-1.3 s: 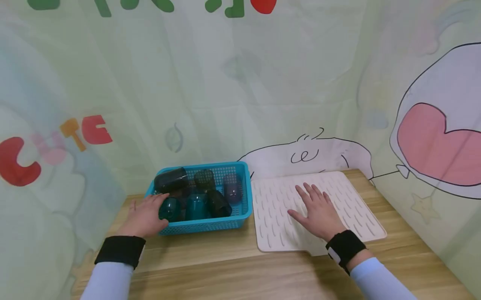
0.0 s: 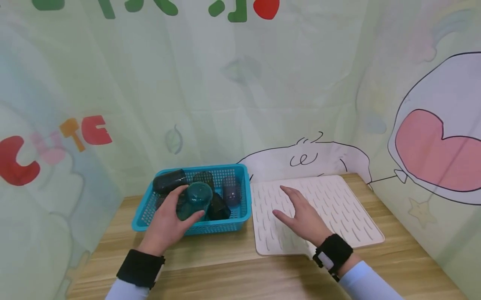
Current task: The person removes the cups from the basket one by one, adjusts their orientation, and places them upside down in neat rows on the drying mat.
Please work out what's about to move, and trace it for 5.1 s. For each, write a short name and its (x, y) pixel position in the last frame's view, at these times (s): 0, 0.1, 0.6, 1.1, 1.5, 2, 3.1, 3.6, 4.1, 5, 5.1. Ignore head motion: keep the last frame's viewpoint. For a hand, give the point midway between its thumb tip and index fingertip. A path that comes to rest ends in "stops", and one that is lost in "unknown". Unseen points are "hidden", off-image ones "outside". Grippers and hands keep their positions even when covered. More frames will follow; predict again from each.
teal translucent cup: (196, 201) (203, 201) (230, 209) (245, 221) (248, 222) (257, 216) (266, 179) (266, 180) (264, 182) stops
left hand: (187, 197) (192, 197) (216, 206) (231, 213) (235, 216) (221, 219) (206, 224) stops
right hand: (267, 198) (263, 197) (244, 199) (234, 207) (236, 210) (245, 202) (259, 169) (258, 172) (256, 174) stops

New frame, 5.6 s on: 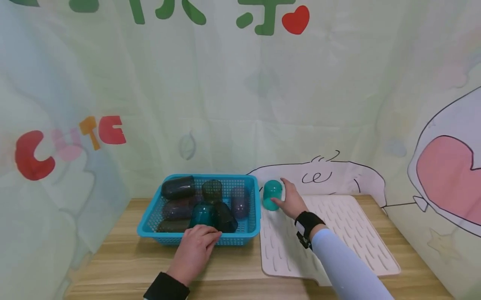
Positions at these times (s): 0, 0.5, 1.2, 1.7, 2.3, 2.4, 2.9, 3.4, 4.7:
teal translucent cup: (202, 215) (202, 215) (202, 215) (202, 215) (202, 215) (202, 215) (202, 215) (206, 211) (209, 200)
left hand: (212, 236) (213, 235) (213, 234) (213, 233) (210, 225) (206, 217) (198, 204) (197, 208) (198, 194)
right hand: (268, 187) (279, 204) (293, 251) (296, 263) (293, 269) stops

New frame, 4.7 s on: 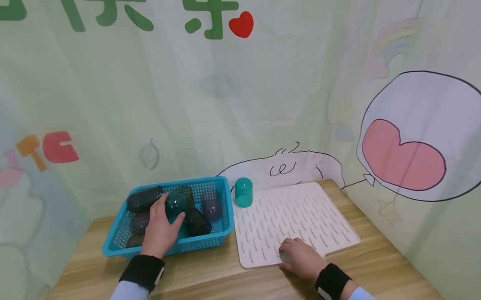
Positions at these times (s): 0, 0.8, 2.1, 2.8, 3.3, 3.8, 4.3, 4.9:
teal translucent cup: (177, 206) (195, 207) (229, 233) (234, 238) (235, 242) (236, 244) (237, 244) (249, 233)
left hand: (167, 201) (181, 200) (214, 220) (219, 225) (221, 229) (223, 231) (225, 230) (201, 235)
right hand: (269, 258) (269, 259) (268, 260) (261, 243) (233, 218) (222, 227) (223, 228) (236, 218)

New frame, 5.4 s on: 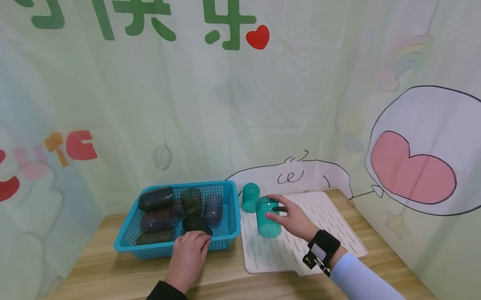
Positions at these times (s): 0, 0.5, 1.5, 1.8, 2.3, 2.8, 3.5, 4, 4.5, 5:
teal translucent cup: (268, 217) (275, 200) (271, 195) stops
right hand: (257, 204) (265, 188) (263, 187) (263, 187) (262, 189) (263, 189) (266, 190) (267, 208) (270, 241) (269, 261)

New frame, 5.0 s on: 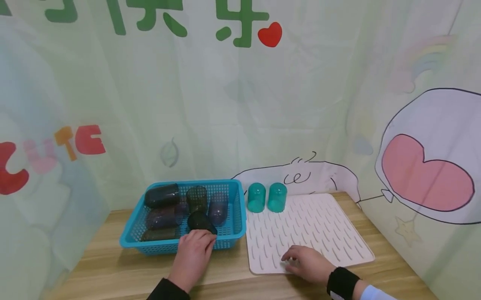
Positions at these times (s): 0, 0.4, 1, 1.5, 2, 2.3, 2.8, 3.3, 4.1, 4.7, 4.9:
dark gray translucent cup: (201, 223) (201, 223) (201, 223) (201, 223) (201, 223) (201, 223) (211, 230) (211, 230) (211, 220) (213, 208) (216, 207)
left hand: (209, 238) (209, 238) (208, 237) (195, 217) (191, 211) (192, 212) (195, 215) (198, 216) (197, 211) (198, 200) (200, 198)

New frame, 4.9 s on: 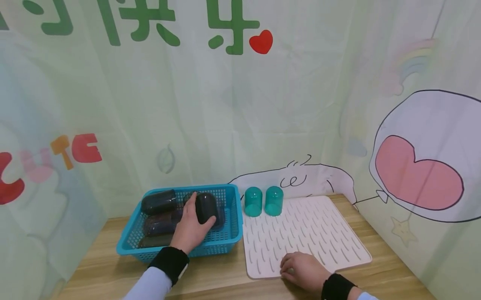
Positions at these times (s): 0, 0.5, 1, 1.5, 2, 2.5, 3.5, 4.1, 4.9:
dark gray translucent cup: (207, 210) (212, 211) (221, 217) (229, 221) (238, 226) (244, 231) (251, 235) (253, 236) (254, 237)
left hand: (196, 203) (201, 204) (210, 212) (218, 217) (228, 221) (234, 225) (240, 227) stops
right hand: (271, 273) (271, 273) (272, 274) (271, 275) (271, 275) (271, 275) (269, 268) (256, 211) (242, 221)

